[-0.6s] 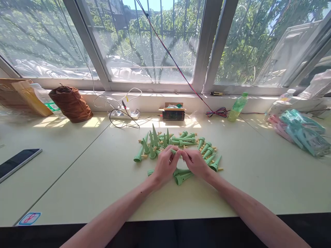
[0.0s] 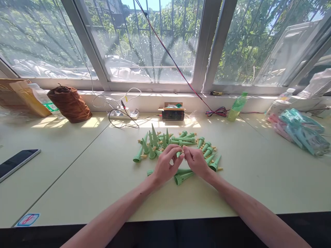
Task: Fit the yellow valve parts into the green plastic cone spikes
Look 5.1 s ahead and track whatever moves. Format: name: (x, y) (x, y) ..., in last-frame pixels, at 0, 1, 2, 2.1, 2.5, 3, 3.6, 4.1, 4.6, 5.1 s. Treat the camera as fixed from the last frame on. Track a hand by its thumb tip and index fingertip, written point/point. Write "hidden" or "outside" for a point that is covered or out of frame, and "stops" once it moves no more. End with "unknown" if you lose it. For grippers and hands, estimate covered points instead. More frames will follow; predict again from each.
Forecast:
green plastic cone spike: (178, 154) (182, 155) (182, 156) (182, 154) (183, 146) (178, 151) (181, 148) (182, 147) (182, 151) (182, 152)
left hand: (182, 156)/(184, 152) (180, 152)/(180, 144) (181, 155)/(181, 147) (181, 155)/(181, 146) (176, 149)/(176, 147) (174, 147)/(173, 159) (181, 153)/(180, 156) (182, 156)/(183, 152) (181, 154)/(184, 149) (180, 149)/(178, 158)
right hand: (184, 148)/(187, 159) (186, 147)/(188, 157) (186, 145)/(193, 163) (186, 145)/(193, 163) (189, 143)/(188, 158) (184, 150)/(185, 161) (185, 147)/(188, 157) (186, 145)/(189, 157) (186, 144)/(189, 161) (186, 147)/(189, 157)

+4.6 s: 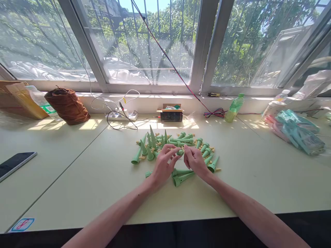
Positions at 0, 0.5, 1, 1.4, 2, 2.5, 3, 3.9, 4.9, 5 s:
left hand: (179, 156)/(182, 151) (178, 151)/(177, 159) (180, 154)/(178, 155) (181, 157)/(180, 152) (179, 154)/(181, 147) (177, 152)/(176, 162) (183, 157)/(184, 153) (178, 151)/(178, 156) (181, 153)/(178, 156) (181, 155)/(178, 153)

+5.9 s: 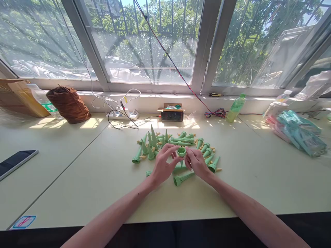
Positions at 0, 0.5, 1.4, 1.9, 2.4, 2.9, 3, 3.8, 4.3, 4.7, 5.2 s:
green plastic cone spike: (182, 154) (182, 154) (180, 153) (180, 153) (180, 147) (181, 151) (181, 152) (181, 153) (181, 157) (181, 154) (185, 150)
green plastic cone spike: (179, 169) (172, 162) (175, 165) stops
left hand: (182, 157)/(183, 148) (181, 157)/(184, 149) (177, 149)/(174, 160) (179, 151)/(179, 158) (182, 155)/(182, 152) (182, 157)/(184, 152) (182, 157)/(184, 152) (180, 151)/(178, 150) (182, 154)/(180, 148) (182, 158)/(183, 151) (177, 151)/(179, 150)

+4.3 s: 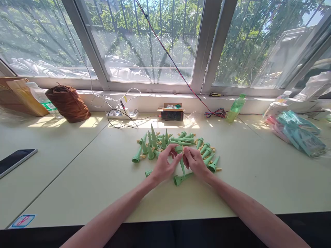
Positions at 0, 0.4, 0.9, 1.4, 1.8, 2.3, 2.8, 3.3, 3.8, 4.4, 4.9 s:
green plastic cone spike: (181, 157) (181, 153) (185, 150) (181, 153) (180, 149) (179, 149) (181, 147) (181, 147) (181, 147) (174, 149) (172, 152)
yellow valve stem: (183, 149) hidden hidden hidden hidden (182, 153) (181, 156) (181, 156) (181, 156) (178, 151) (176, 153)
left hand: (182, 154)/(180, 147) (181, 157)/(182, 150) (177, 151)/(179, 150) (180, 151)/(179, 159) (182, 155)/(183, 153) (181, 153)/(182, 151) (180, 153)/(183, 158) (179, 155)/(181, 160) (179, 155)/(180, 161) (176, 152)/(173, 154) (174, 155)/(172, 158)
right hand: (184, 148)/(186, 160) (183, 147)/(191, 163) (189, 144)/(190, 159) (184, 150)/(188, 160) (184, 149)/(189, 159) (183, 149)/(188, 159) (177, 156)/(187, 161) (178, 157)/(187, 161) (178, 157)/(187, 161) (182, 150)/(180, 149) (182, 153)/(179, 152)

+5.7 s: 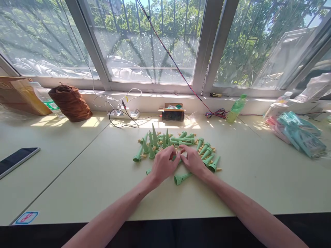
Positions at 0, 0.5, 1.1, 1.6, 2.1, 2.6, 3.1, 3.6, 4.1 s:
left hand: (179, 153)/(175, 158) (184, 162)/(181, 168) (182, 157)/(179, 165) (181, 155)/(181, 156) (178, 152)/(179, 155) (179, 151)/(178, 156) (178, 152)/(174, 150) (178, 156)/(175, 161) (174, 146)/(170, 155)
right hand: (182, 155)/(177, 148) (183, 154)/(180, 153) (185, 149)/(181, 148) (182, 149)/(182, 151) (182, 148)/(180, 148) (183, 146)/(183, 153) (185, 143)/(186, 149) stops

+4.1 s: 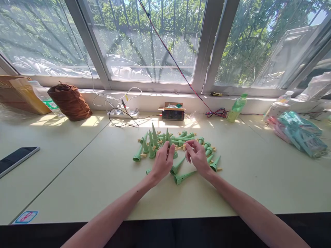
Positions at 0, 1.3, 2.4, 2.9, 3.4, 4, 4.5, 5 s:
small yellow valve cap: (184, 146) (182, 148) (179, 150) (179, 151) stops
right hand: (186, 143)/(186, 147) (183, 148)/(183, 150) (179, 153)/(178, 151) (179, 153)/(178, 152) (179, 153)/(179, 154) (178, 155)/(178, 153) (179, 152)/(179, 158) (178, 154)/(178, 154)

